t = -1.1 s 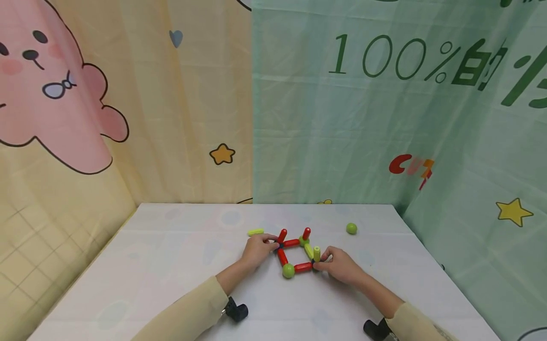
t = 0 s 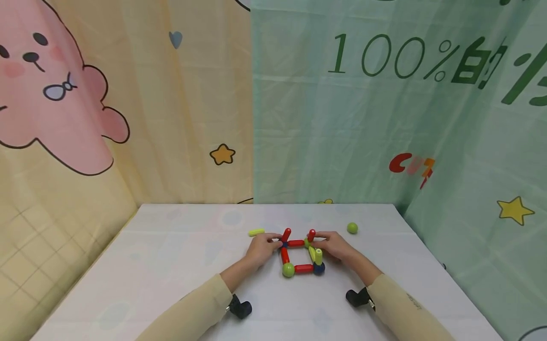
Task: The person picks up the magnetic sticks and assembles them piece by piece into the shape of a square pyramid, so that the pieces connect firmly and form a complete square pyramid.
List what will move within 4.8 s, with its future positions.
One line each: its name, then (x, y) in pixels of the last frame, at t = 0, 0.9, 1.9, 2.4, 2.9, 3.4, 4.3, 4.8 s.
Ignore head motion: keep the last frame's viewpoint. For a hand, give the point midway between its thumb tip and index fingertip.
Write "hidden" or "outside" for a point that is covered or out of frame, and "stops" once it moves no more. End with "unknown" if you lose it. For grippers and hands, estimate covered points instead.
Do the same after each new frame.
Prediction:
lime-green magnetic stick: (256, 232) (259, 230) (259, 232) (260, 232) (263, 234) (268, 241) (286, 253) (289, 257)
left hand: (280, 242) (262, 231) (257, 235) (260, 235) (263, 236) (268, 241) (285, 250) (288, 255)

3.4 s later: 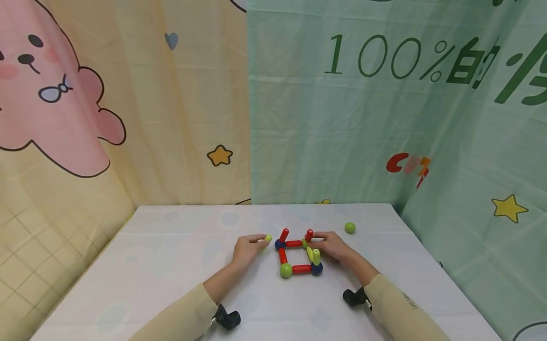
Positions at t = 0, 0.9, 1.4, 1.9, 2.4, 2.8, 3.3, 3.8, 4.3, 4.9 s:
lime-green magnetic stick: (266, 242) (284, 253) (287, 257) (286, 259) (286, 258) (289, 256) stops
left hand: (266, 241) (283, 251) (286, 255) (285, 258) (286, 259) (291, 256) (293, 256) (282, 236) (287, 241) (289, 245)
right hand: (306, 243) (305, 243) (306, 243) (311, 246) (312, 262) (305, 260) (304, 258) (309, 237) (302, 241) (300, 245)

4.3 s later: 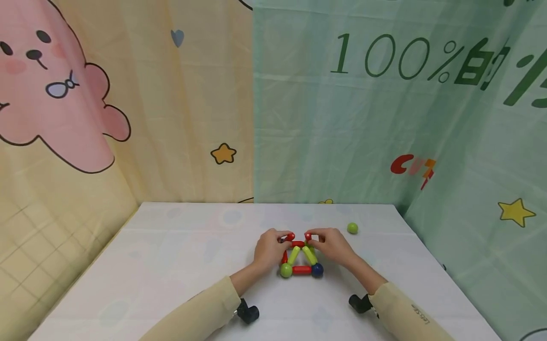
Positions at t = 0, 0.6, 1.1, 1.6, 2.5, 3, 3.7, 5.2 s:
green magnetic ball: (352, 228) (352, 228) (352, 228) (352, 228) (352, 228) (352, 229) (352, 228) (325, 229)
left hand: (290, 240) (292, 244) (290, 243) (284, 259) (287, 269) stops
right hand: (305, 241) (303, 245) (303, 244) (319, 237) (349, 224) (352, 225) (352, 228) (325, 230)

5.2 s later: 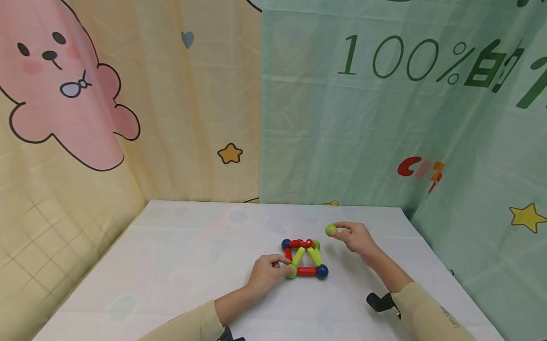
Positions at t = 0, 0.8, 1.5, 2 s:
green magnetic ball: (331, 230) (311, 238) (307, 243) (307, 243)
left hand: (292, 269) (292, 269) (292, 269) (290, 251)
right hand: (331, 231) (310, 240) (305, 244) (304, 244)

